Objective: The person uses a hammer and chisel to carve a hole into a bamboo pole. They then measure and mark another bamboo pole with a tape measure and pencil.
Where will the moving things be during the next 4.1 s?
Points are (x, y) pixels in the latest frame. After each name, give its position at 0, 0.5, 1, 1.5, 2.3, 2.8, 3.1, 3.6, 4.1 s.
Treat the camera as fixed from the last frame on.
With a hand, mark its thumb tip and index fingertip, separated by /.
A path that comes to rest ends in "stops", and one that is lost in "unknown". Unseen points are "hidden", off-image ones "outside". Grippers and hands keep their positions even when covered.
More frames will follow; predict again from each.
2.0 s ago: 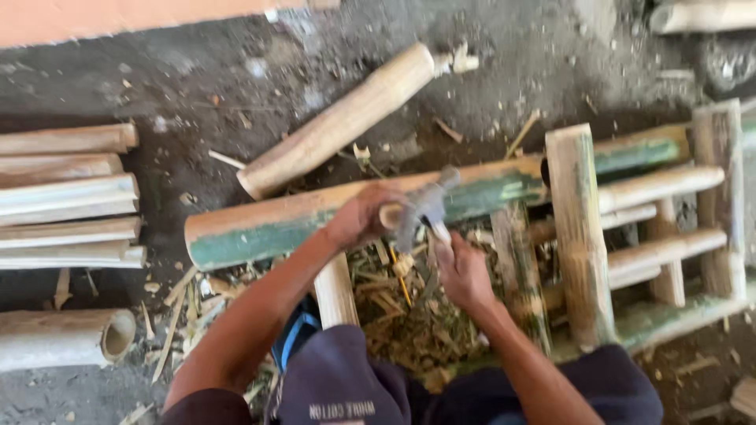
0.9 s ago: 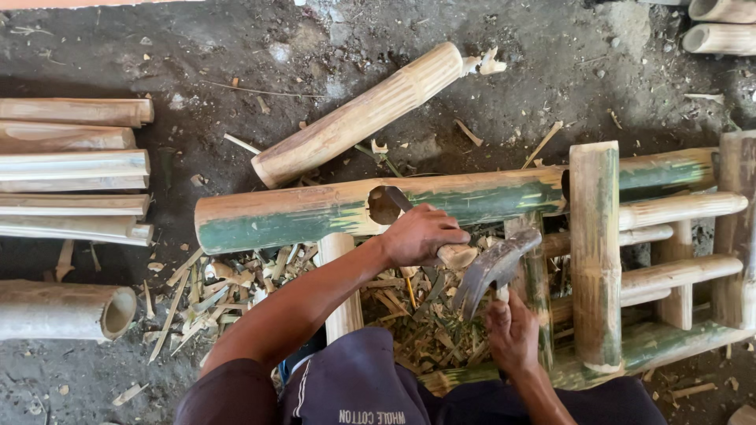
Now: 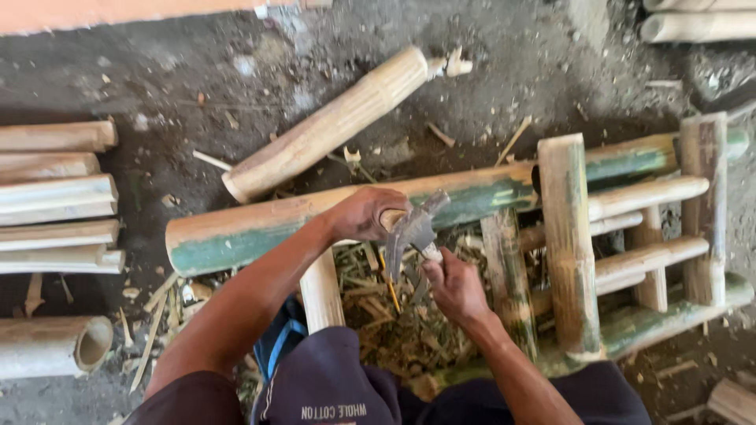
claw hammer: (430, 250) (428, 252) (434, 287) (413, 301) (375, 280) (409, 218) (448, 220) (441, 214) (438, 211)
wooden-handled chisel: (385, 218) (366, 235) (352, 251) (352, 246) (355, 229) (370, 199) (360, 229) (360, 194) (356, 214)
left hand: (399, 247)/(412, 220) (364, 270)/(390, 249) (344, 254)/(370, 252) (346, 252)/(364, 242) (359, 242)/(373, 221) (377, 212)/(385, 189) (359, 241)/(377, 223) (360, 208)/(369, 176) (364, 219)/(368, 198)
right hand: (432, 268)/(438, 270) (427, 265)/(432, 270) (433, 297)/(437, 294) (415, 317)/(425, 306) (384, 286)/(397, 276) (413, 230)/(416, 222) (452, 232)/(442, 223) (435, 220)/(428, 223) (444, 224)/(436, 231)

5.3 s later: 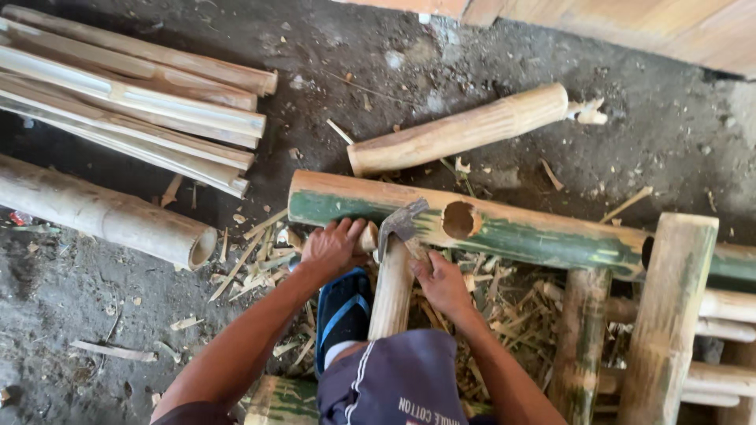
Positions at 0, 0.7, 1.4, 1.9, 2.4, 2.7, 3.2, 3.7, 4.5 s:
claw hammer: (413, 246) (474, 232) (537, 294) (539, 293) (581, 275) (583, 251) (605, 255) outside outside
wooden-handled chisel: (354, 241) (365, 252) stops
short pale bamboo tube: (458, 130) (469, 121) (631, 219) (680, 363) (652, 243) (650, 215) (679, 242) (695, 264) (666, 254)
left hand: (371, 262)/(363, 221) (444, 163)/(452, 107) (500, 206)/(533, 152) (587, 368)/(646, 269) (609, 293)/(657, 154) (608, 267)/(643, 107) (614, 253)/(650, 101) (624, 265)/(674, 126) (611, 271)/(638, 140)
right hand: (412, 261)/(425, 264) (463, 227)/(464, 233) (558, 247)/(536, 243) (520, 286)/(521, 274) (559, 258)/(564, 235) (555, 241)/(574, 198) (594, 242)/(595, 217) outside outside

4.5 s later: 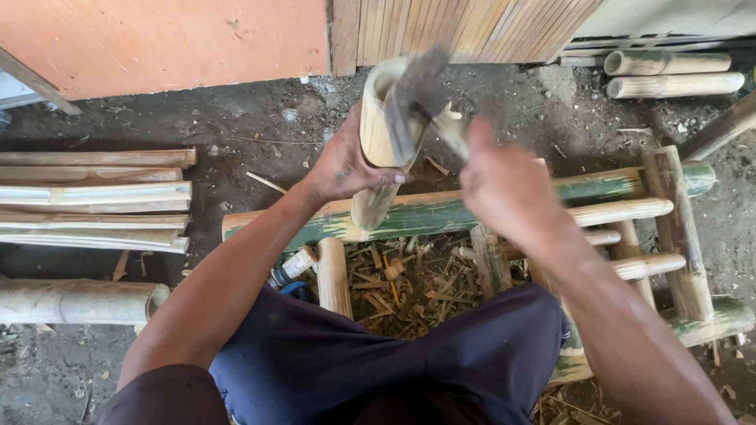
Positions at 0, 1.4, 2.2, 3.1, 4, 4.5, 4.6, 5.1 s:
claw hammer: (449, 130) (445, 255) (383, 250) outside (149, 384) (254, 298) stops
wooden-handled chisel: (289, 269) (289, 269) (289, 269) (289, 269) (289, 269) (264, 280) (276, 269) (284, 294)
short pale bamboo tube: (384, 148) (387, 146) (335, 147) outside (293, 382) stops
yellow pencil: (391, 280) (391, 280) (391, 280) (391, 280) (391, 280) (391, 280) (385, 300) (337, 255)
left hand: (402, 185)/(379, 103) (416, 154)/(370, 67) (339, 146)/(278, 43) outside (175, 350)/(168, 339) (281, 296)/(279, 262) (291, 289)/(287, 257) (294, 318)/(290, 291)
right hand: (468, 163)/(474, 143) (436, 265)/(444, 267) (377, 252)/(384, 249) outside (239, 314)/(238, 311) (379, 274)/(389, 269) (385, 284)/(393, 268) (342, 269)/(349, 264)

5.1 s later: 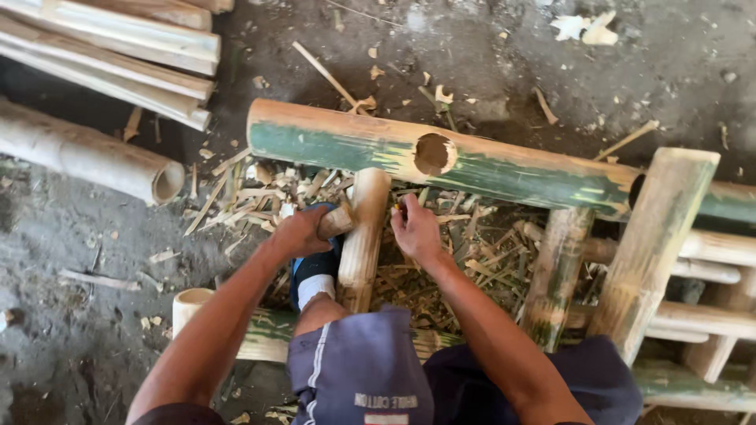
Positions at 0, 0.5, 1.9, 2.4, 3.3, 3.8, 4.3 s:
claw hammer: (282, 280) (282, 280) outside outside (751, 271) (663, 275) (657, 266)
wooden-handled chisel: (321, 227) (312, 245) (571, 409) (615, 316) (583, 277) (562, 284) (558, 266)
yellow pencil: (396, 210) (406, 204) hidden hidden hidden hidden (646, 265)
green and tan bamboo frame: (555, 266) (555, 266) (555, 266) (555, 266) (555, 266) (583, 205) (587, 183)
left hand: (328, 249)/(328, 217) (326, 263)/(325, 229) outside outside (610, 247)/(597, 227) (572, 223)/(547, 207) (568, 204)/(549, 190)
right hand: (393, 211)/(403, 206) (399, 208)/(401, 201) (699, 419)/(680, 396) outside (668, 253)/(661, 256) (621, 264)/(623, 267) (609, 256)/(618, 265)

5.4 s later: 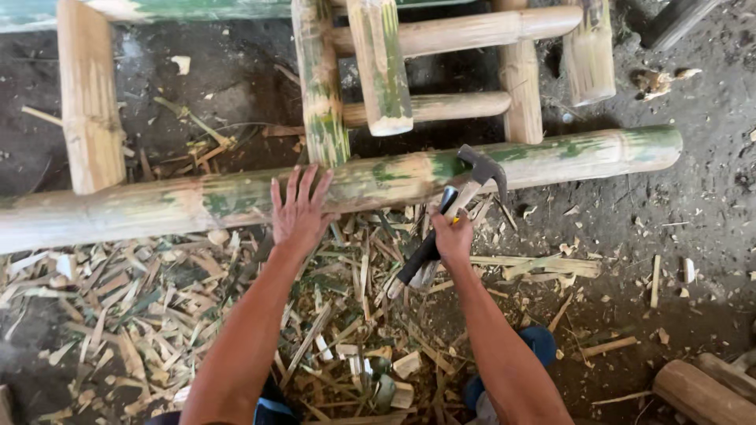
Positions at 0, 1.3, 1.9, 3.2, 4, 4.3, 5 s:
claw hammer: (449, 218) (400, 238) (404, 344) outside stops
wooden-handled chisel: (432, 242) (386, 246) (345, 381) hidden hidden hidden hidden
yellow pencil: (456, 220) (420, 234) hidden outside stops
green and tan bamboo frame: (321, 94) outside stops
left hand: (340, 222)/(326, 173) (333, 231)/(341, 234) (343, 362)/(334, 359) outside outside outside outside
right hand: (434, 214)/(442, 220) (403, 216)/(409, 217) (420, 320)/(428, 321) outside outside outside outside

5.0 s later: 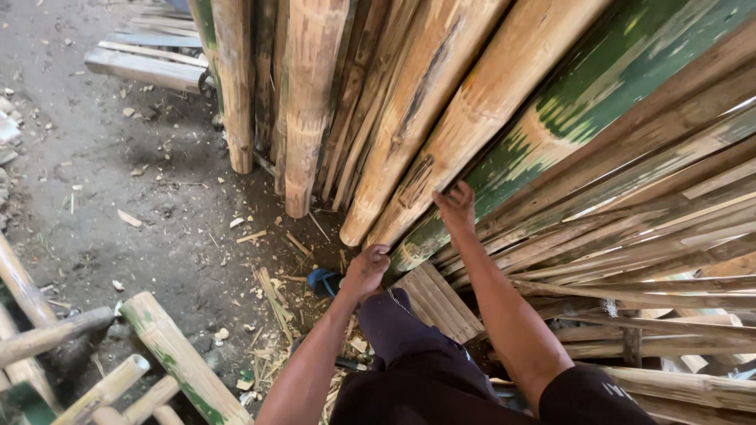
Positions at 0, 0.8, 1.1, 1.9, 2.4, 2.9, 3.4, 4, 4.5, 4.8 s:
long thick tan bamboo pole: (484, 112) (492, 118) (504, 119) (457, 128) (450, 147) (380, 161) (276, 198) (226, 327) outside outside
left hand: (387, 260)/(385, 248) (380, 246)/(377, 236) (381, 238)/(380, 229) (364, 252)/(363, 243) (358, 269)/(356, 259) (368, 224)/(323, 162) (320, 254)/(291, 218) outside/(101, 371) outside outside
right hand: (435, 196)/(462, 183) (448, 158)/(486, 155) (423, 193)/(463, 192) (422, 158)/(472, 158) (414, 176)/(459, 168) (351, 220)/(401, 188) (317, 260)/(338, 202) (279, 410)/(271, 316) outside outside

